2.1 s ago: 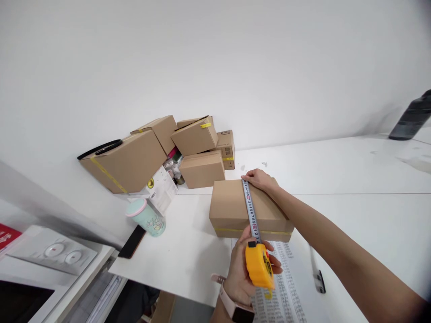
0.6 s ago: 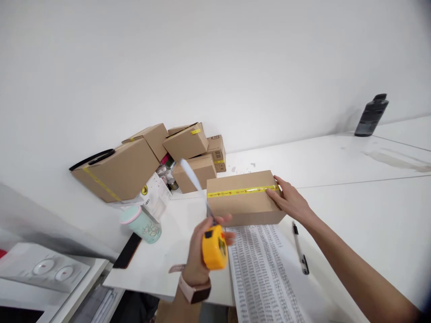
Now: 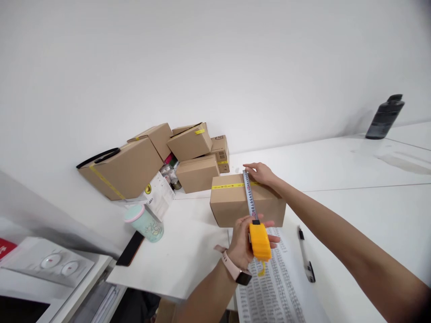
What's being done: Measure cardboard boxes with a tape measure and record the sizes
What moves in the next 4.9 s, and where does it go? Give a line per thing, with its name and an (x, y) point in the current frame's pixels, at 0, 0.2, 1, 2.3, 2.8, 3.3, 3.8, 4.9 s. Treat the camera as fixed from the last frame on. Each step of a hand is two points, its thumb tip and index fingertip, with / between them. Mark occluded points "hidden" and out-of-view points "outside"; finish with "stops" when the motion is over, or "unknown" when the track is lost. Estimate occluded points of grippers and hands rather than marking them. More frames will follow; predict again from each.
yellow tape measure: (260, 240) (259, 239) (260, 233) (260, 233) (260, 233) (259, 237) (205, 235) (214, 226)
cardboard box with yellow tape stripe: (247, 200) (247, 200) (247, 200) (247, 200) (247, 200) (247, 200) (247, 200) (243, 187)
left hand: (255, 215)/(260, 216) (256, 212)/(258, 213) (254, 207)/(273, 216) (255, 208)/(254, 204) (258, 210)/(256, 205) (257, 211)/(258, 205) (201, 213)/(204, 214) (213, 203)/(215, 207)
right hand: (247, 167)/(244, 167) (242, 171)/(242, 173) (243, 173)/(243, 176) (244, 173)/(244, 176) (244, 173)/(243, 175) (242, 167)/(242, 171) (297, 189)/(289, 190) (274, 177)/(279, 174)

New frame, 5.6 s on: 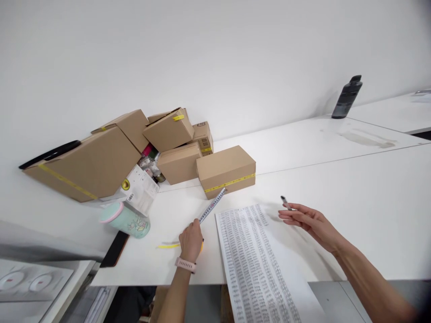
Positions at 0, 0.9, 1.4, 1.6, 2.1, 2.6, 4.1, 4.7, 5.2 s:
black and clear pen: (291, 209) (293, 231) (293, 220) stops
left hand: (197, 226)/(201, 230) (284, 264)/(272, 235) stops
right hand: (291, 210)/(283, 207) (267, 221)/(270, 221) (267, 220)/(274, 226) stops

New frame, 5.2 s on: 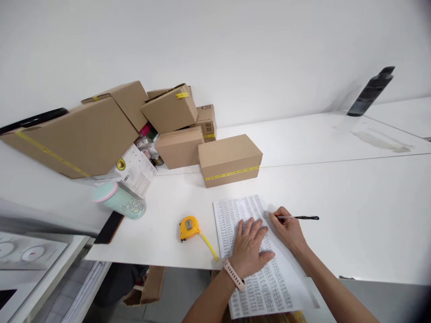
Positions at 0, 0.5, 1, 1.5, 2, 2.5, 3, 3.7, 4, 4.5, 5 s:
yellow tape measure: (189, 227) (189, 227) (189, 227) (189, 227) (189, 227) (189, 227) (191, 228) (236, 220) (240, 221) (242, 220) (239, 227)
black and clear pen: (294, 217) (294, 217) (294, 218) (295, 217) (295, 217) (294, 226) (289, 222) stops
right hand: (269, 213)/(275, 221) (268, 213)/(275, 221) (269, 213)/(276, 221) (269, 212)/(276, 221) (269, 212)/(276, 221) (278, 212)/(275, 209) (294, 211)/(284, 202) (252, 210)/(239, 208) (246, 229)/(240, 206) (253, 214)/(241, 227) (249, 212)/(241, 217)

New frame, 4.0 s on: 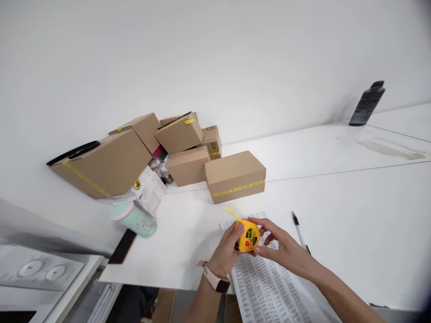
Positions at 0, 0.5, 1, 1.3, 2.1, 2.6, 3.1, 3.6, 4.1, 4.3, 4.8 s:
yellow tape measure: (248, 236) (249, 234) (246, 241) (237, 221) (196, 183) (199, 189) (196, 207) (225, 195) (202, 185) (199, 185) (199, 189)
cardboard box with yellow tape stripe: (235, 177) (235, 177) (235, 177) (235, 177) (235, 177) (237, 171) (252, 201) stops
left hand: (243, 223)/(251, 222) (257, 247)/(238, 222) (244, 232)/(254, 230) (236, 213)/(238, 214) (194, 178)/(200, 173) (197, 180)/(204, 183) (199, 201)/(205, 202) (230, 189)/(230, 192) (205, 175)/(206, 180) (201, 174)/(202, 180) (201, 177)/(203, 185)
right hand: (255, 244)/(248, 221) (260, 228)/(251, 243) (256, 226)/(249, 232) (259, 197)/(259, 203) (260, 152)/(258, 151) (261, 166)/(263, 161) (282, 198)/(283, 186) (258, 185)/(264, 187) (285, 180)/(288, 182) (280, 183)/(284, 185) (276, 182)/(282, 186)

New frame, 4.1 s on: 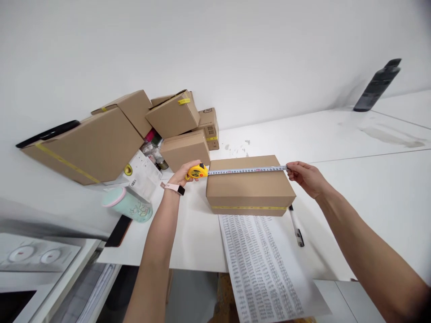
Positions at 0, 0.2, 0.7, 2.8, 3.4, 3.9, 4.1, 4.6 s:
yellow tape measure: (197, 171) (193, 171) (194, 175) (194, 175) (191, 174) (191, 175) (193, 178) (259, 246)
left hand: (200, 161)/(202, 166) (196, 160)/(197, 166) (196, 163)/(198, 171) (197, 164)/(198, 171) (194, 163)/(196, 171) (194, 163)/(195, 170) (194, 164)/(196, 171) (255, 237)/(265, 228)
right hand: (284, 167)/(287, 169) (279, 169)/(283, 171) (274, 168)/(280, 172) (276, 168)/(277, 174) (276, 168)/(277, 173) (276, 168)/(276, 173) (281, 167)/(281, 168) (251, 151)/(251, 152)

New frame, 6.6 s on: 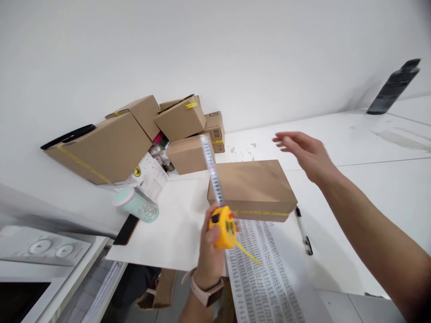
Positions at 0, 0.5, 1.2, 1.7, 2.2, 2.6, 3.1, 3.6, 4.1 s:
yellow tape measure: (224, 227) (197, 204) (255, 269) (266, 241) (268, 250) stops
cardboard box with yellow tape stripe: (251, 190) (252, 186) (252, 198) stops
left hand: (218, 222)/(218, 205) (190, 202)/(197, 189) (242, 247)/(253, 239) (256, 224)/(269, 229) (259, 234)/(260, 221) stops
right hand: (282, 142)/(276, 141) (290, 193)/(287, 178) (278, 167)/(274, 161) (247, 162)/(248, 167) (244, 167)/(248, 169) stops

